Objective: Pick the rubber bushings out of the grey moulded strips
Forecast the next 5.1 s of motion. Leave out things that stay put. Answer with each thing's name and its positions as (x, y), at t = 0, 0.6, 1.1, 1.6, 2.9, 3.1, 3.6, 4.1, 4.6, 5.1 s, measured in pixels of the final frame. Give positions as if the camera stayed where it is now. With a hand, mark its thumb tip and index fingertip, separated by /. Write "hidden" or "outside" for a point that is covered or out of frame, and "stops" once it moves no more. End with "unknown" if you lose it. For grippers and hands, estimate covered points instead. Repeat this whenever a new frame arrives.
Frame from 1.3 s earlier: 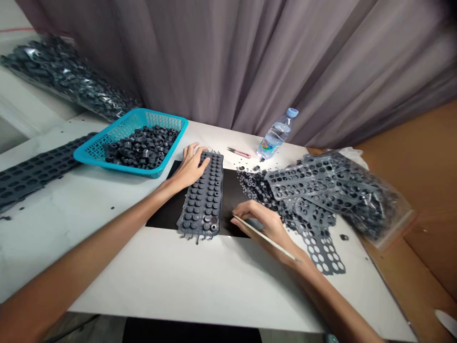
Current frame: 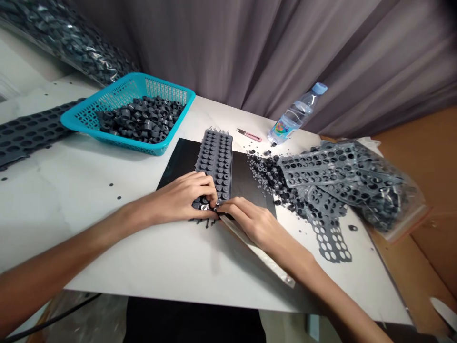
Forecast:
long white pick tool: (260, 252) (262, 239) (266, 250) (255, 260) (260, 256) (255, 259) (274, 241) (263, 254) (251, 254) (298, 215)
left hand: (217, 214)/(212, 206) (219, 218)/(212, 208) (221, 214)/(216, 207) (223, 215)/(216, 207) (222, 216)/(217, 208) (224, 216)/(217, 208) (224, 218)/(216, 209) (225, 216)/(217, 209) (227, 217)/(218, 208) (222, 217)/(218, 209)
right hand: (229, 218)/(219, 214) (238, 204)/(233, 192) (236, 218)/(227, 219) (228, 220)/(222, 210) (231, 220)/(225, 209) (229, 222)/(222, 207) (241, 214)/(239, 205) (233, 219)/(228, 213) (232, 212)/(229, 200) (277, 188)/(276, 181)

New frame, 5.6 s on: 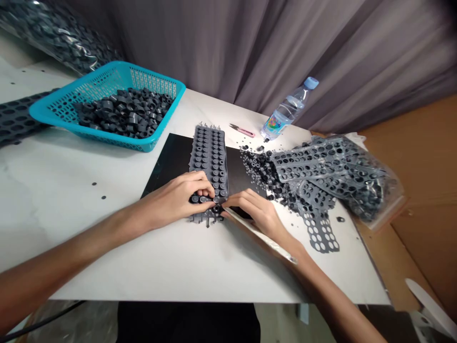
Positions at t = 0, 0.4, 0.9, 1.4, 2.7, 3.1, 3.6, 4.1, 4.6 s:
long white pick tool: (261, 235) (256, 234) (249, 240) (262, 234) (251, 246) (262, 237) (259, 242) (261, 241) (254, 246)
right hand: (223, 214)/(224, 208) (221, 211)/(221, 201) (231, 198)/(229, 187) (230, 210)/(229, 203) (223, 208)/(223, 197) (228, 214)/(227, 209) (224, 212)/(223, 205) (224, 214)/(227, 211) (221, 211)/(221, 201)

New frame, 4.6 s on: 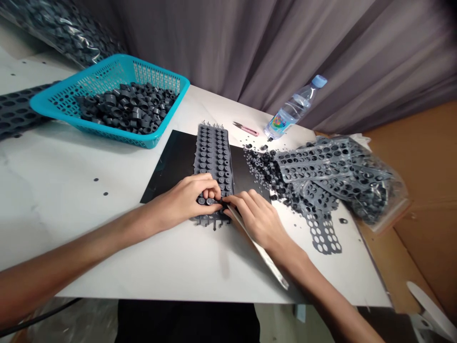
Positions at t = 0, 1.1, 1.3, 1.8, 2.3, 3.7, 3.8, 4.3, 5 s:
long white pick tool: (258, 247) (275, 230) (281, 237) (274, 234) (269, 234) (268, 236) (266, 238) (255, 236) (275, 236)
left hand: (219, 204)/(217, 201) (220, 206)/(220, 201) (221, 206)/(222, 202) (218, 202)/(221, 203) (220, 201)/(222, 198) (221, 201)/(221, 199) (221, 201)/(220, 198) (221, 202)/(220, 198) (221, 202)/(228, 197)
right hand: (225, 211)/(224, 201) (242, 205)/(241, 204) (239, 216)/(241, 214) (238, 208)/(239, 204) (231, 213)/(231, 206) (231, 213)/(232, 208) (230, 212)/(231, 206) (236, 200)/(232, 186) (239, 214)/(238, 208)

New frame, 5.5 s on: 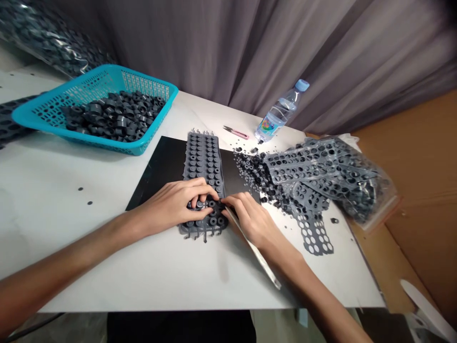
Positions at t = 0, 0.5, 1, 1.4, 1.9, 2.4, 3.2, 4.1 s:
long white pick tool: (253, 248) (273, 231) (260, 243) (259, 243) (254, 248) (260, 242) (265, 242) (283, 218)
right hand: (225, 212)/(222, 202) (235, 212)/(237, 207) (228, 217)/(228, 212) (228, 217)/(226, 214) (227, 215)/(220, 203) (228, 213)/(225, 203) (231, 220)/(230, 216) (262, 188)/(258, 179)

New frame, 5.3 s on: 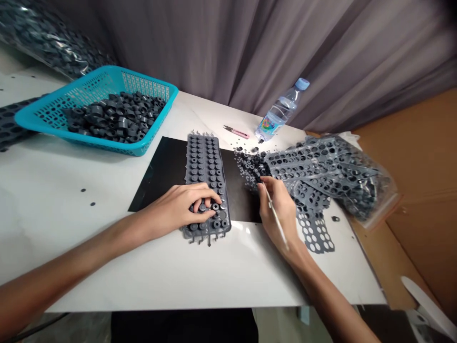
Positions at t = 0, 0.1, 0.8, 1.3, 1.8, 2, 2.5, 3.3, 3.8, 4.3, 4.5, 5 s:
grey moulded rubber strip with bushings: (205, 181) (204, 181) (205, 181) (205, 181) (205, 182) (204, 182) (204, 181) (205, 182) (205, 183) (205, 183) (207, 181) (218, 172)
long white pick tool: (276, 216) (282, 215) (262, 247) (252, 246) (271, 238) (267, 240) (261, 247) (269, 243) (260, 248) (270, 225) (281, 226) (266, 233)
left hand: (212, 212)/(219, 206) (213, 211)/(219, 206) (212, 211)/(219, 206) (213, 211)/(220, 204) (212, 211)/(219, 205) (211, 211)/(219, 205) (211, 212)/(219, 205) (213, 213)/(220, 206) (213, 213)/(220, 204) (217, 212)/(220, 206) (218, 208)/(223, 200) (228, 169)/(230, 163)
right hand: (257, 190)/(256, 182) (257, 191)/(256, 184) (229, 217)/(229, 212) (231, 207)/(228, 199) (236, 216)/(236, 210) (231, 219)/(230, 213) (229, 217)/(226, 206) (233, 219)/(233, 216) (229, 215)/(227, 205) (258, 190)/(257, 179) (258, 194)/(251, 189) (249, 196)/(244, 197)

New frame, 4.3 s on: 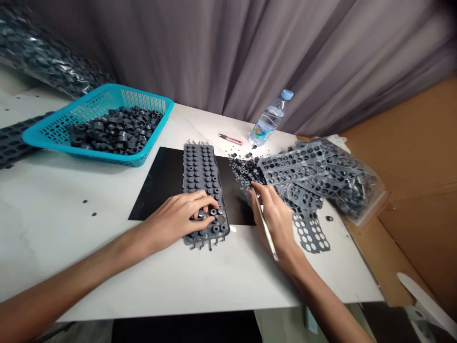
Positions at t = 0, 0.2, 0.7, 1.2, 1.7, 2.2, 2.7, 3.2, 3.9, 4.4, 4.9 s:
grey moulded rubber strip with bushings: (202, 189) (203, 187) (213, 178) (219, 153) (221, 156) (191, 174) (188, 174) (189, 175) (198, 175) stops
long white pick tool: (265, 226) (274, 227) (261, 234) (306, 179) (280, 86) (217, 128) (245, 210) (252, 225) (255, 219) (250, 227) (250, 233)
left hand: (213, 216)/(216, 211) (215, 212)/(220, 204) (222, 174)/(224, 169) (212, 165)/(212, 143) (210, 169)/(218, 168) (195, 171)/(195, 162) (197, 194)/(187, 153) (205, 177)/(194, 149) (210, 173)/(210, 154) (209, 207)/(206, 200) (211, 206)/(210, 202)
right hand: (252, 194)/(251, 182) (252, 197)/(246, 192) (244, 200)/(239, 200) (260, 143)/(250, 143) (241, 61)/(239, 70) (204, 116)/(205, 123) (219, 195)/(219, 194) (226, 206)/(224, 205) (235, 195)/(232, 191) (224, 210)/(222, 208) (223, 212)/(220, 215)

